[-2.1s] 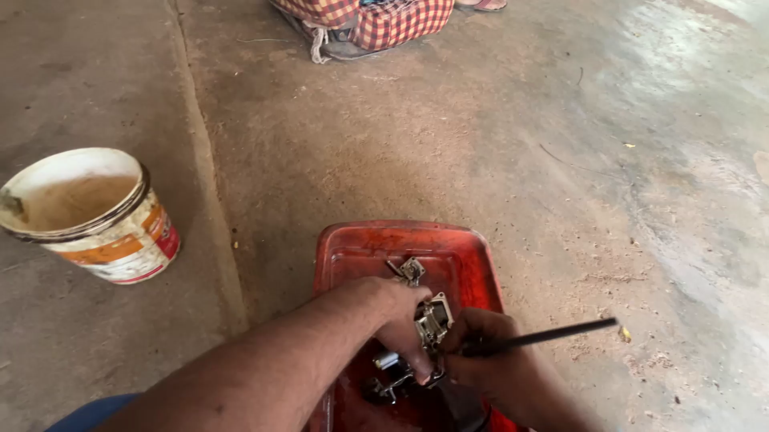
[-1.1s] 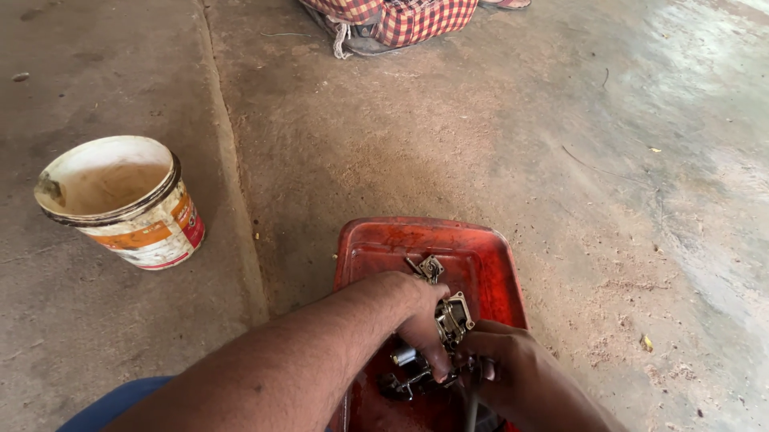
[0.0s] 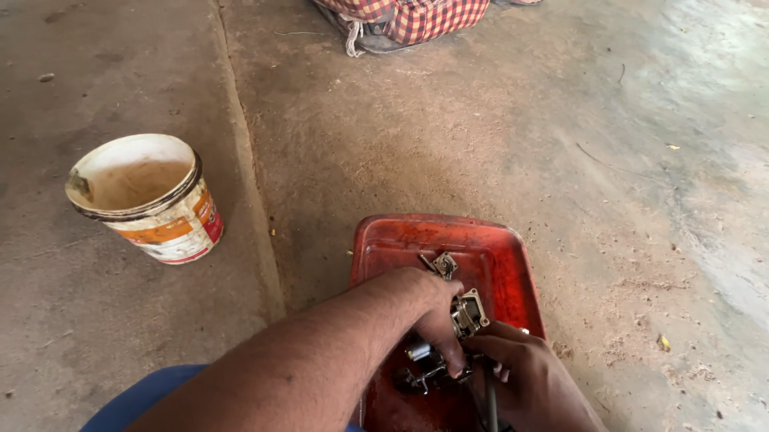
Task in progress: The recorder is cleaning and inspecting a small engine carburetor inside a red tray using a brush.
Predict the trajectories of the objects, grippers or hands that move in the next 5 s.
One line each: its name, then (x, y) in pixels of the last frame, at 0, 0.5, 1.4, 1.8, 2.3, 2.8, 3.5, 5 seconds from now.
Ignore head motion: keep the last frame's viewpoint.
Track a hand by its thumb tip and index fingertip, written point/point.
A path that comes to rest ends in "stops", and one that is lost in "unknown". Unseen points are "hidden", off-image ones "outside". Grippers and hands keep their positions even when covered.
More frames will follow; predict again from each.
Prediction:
metal carburetor: (461, 330) (464, 332) (464, 338) (465, 327) (464, 344) (466, 356) (465, 358) (458, 344)
black-handled brush: (490, 394) (561, 346) (540, 363) (568, 374) (578, 385) (590, 399) (559, 398) (596, 382)
left hand: (450, 376)/(452, 284) (451, 376)/(453, 283) (449, 381)/(452, 291) (461, 378)/(429, 274) (480, 404)/(420, 285) outside/(483, 317) outside/(484, 322) (474, 420)/(463, 312)
right hand: (471, 374)/(461, 348) (498, 342)/(488, 331) (499, 350)/(487, 337) (538, 383)/(530, 366) (497, 415)/(489, 403) (515, 361)/(520, 347) (498, 389)/(493, 387) (519, 362)/(523, 357)

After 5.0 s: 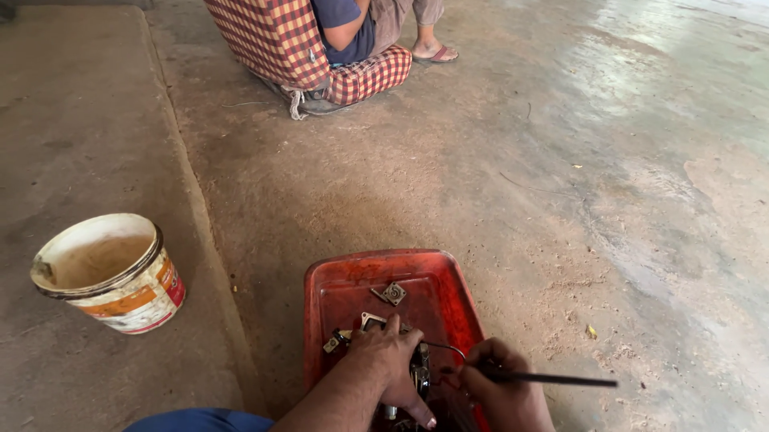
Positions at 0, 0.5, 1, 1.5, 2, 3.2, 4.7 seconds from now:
black-handled brush: (529, 378) (508, 365) (505, 344) hidden hidden hidden hidden
right hand: (465, 372)/(469, 367) (439, 362)/(441, 353) (450, 359)/(464, 376) (457, 394)/(438, 378) (459, 428)/(425, 389) outside/(428, 401) outside/(432, 391)

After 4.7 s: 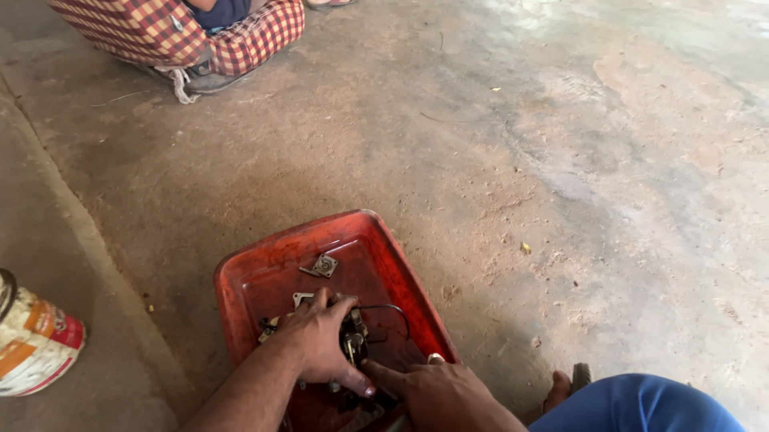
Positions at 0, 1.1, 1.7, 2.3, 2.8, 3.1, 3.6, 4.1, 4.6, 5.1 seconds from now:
black-handled brush: hidden (395, 416) (396, 417) (397, 416) (412, 395) (421, 381) (447, 382) (419, 356) (440, 305) (438, 294)
right hand: (398, 412)/(369, 361) (397, 409)/(368, 344) (401, 410)/(369, 341) (404, 402)/(374, 354) (400, 366)/(385, 359) (399, 372)/(356, 351) (439, 349)/(381, 334) (403, 369)/(402, 363) (380, 327)/(372, 316) (386, 327)/(383, 326)

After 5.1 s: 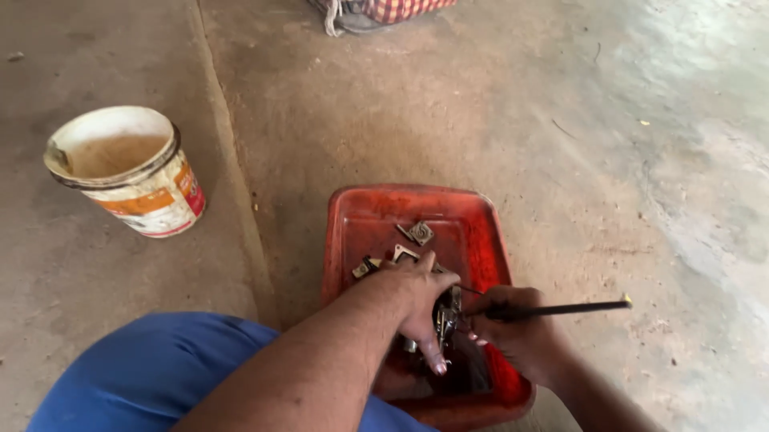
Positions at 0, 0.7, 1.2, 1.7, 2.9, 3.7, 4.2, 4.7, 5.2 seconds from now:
black-handled brush: (541, 311) (530, 327) (554, 326) (543, 321) (531, 287) (508, 294) (536, 281) (520, 284) (510, 283)
left hand: (432, 375)/(455, 273) (432, 373)/(454, 272) (419, 370)/(457, 275) (424, 372)/(456, 276) (408, 354)/(452, 278) (406, 353)/(450, 278) (384, 355)/(449, 283) (404, 350)/(447, 282) (417, 355)/(448, 279)
right hand: (474, 321)/(468, 319) (463, 336)/(463, 329) (481, 320)/(480, 308) (461, 343)/(465, 334) (472, 307)/(463, 306) (458, 321)/(453, 323) (479, 298)/(476, 299) (464, 298)/(466, 298) (458, 303)/(469, 306)

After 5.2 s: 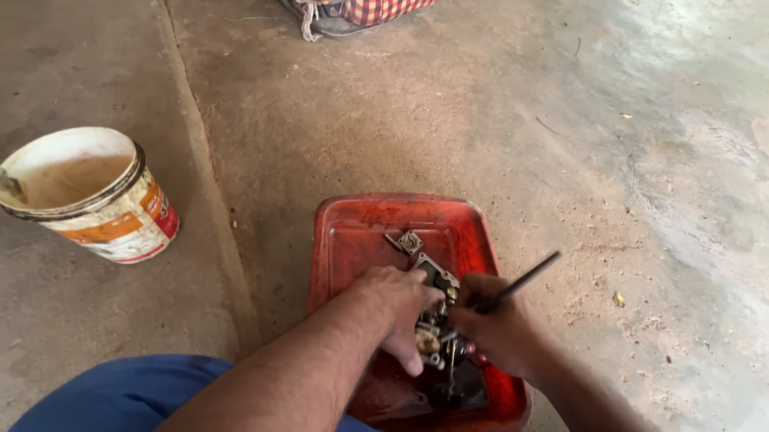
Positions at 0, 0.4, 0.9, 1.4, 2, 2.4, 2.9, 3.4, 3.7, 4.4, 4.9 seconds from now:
black-handled brush: (502, 295) (514, 294) (513, 302) (520, 307) (522, 301) (514, 298) (522, 303) (515, 300) (506, 306) (520, 294) (505, 291)
left hand: (409, 377)/(439, 291) (406, 380)/(442, 295) (409, 382)/(446, 296) (409, 380)/(446, 296) (409, 379)/(447, 296) (405, 389)/(447, 305) (419, 385)/(446, 294) (416, 387)/(446, 294) (404, 379)/(446, 298) (405, 386)/(436, 296) (417, 388)/(435, 289)
right hand: (449, 318)/(461, 320) (467, 309)/(480, 310) (459, 325)/(471, 326) (459, 316)/(462, 315) (459, 312)/(461, 310) (457, 324)/(463, 323) (466, 326)/(473, 326) (458, 325)/(469, 329) (452, 332)/(459, 330) (477, 294)/(471, 292) (461, 304)/(459, 302)

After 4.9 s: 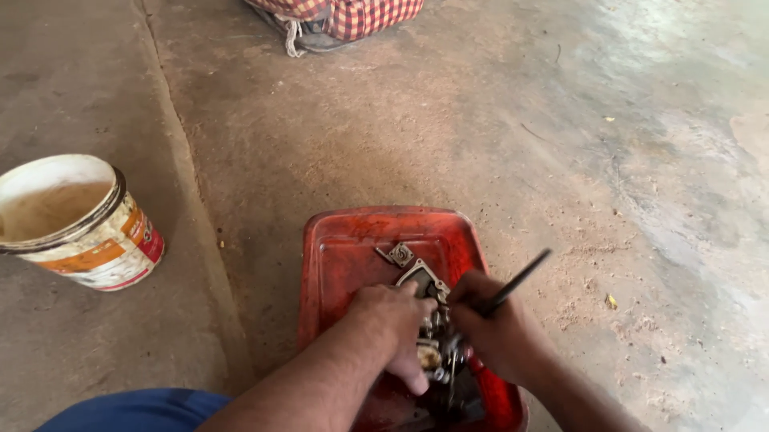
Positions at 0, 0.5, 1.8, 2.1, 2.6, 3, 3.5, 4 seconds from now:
black-handled brush: (499, 298) (483, 308) (549, 274) (548, 277) (590, 268) (528, 305) (526, 318) (527, 327)
left hand: (415, 400)/(430, 298) (430, 396)/(426, 296) (457, 382)/(453, 292) (454, 388)/(464, 297) (468, 312)/(449, 301) (456, 284)/(430, 276) (448, 282)/(420, 266) (445, 281)/(420, 273)
right hand: (455, 312)/(454, 311) (448, 317)/(448, 313) (508, 257)/(502, 266) (504, 261)/(499, 270) (543, 241)/(534, 259) (481, 295)/(481, 322) (484, 299)/(478, 316) (488, 302)/(479, 321)

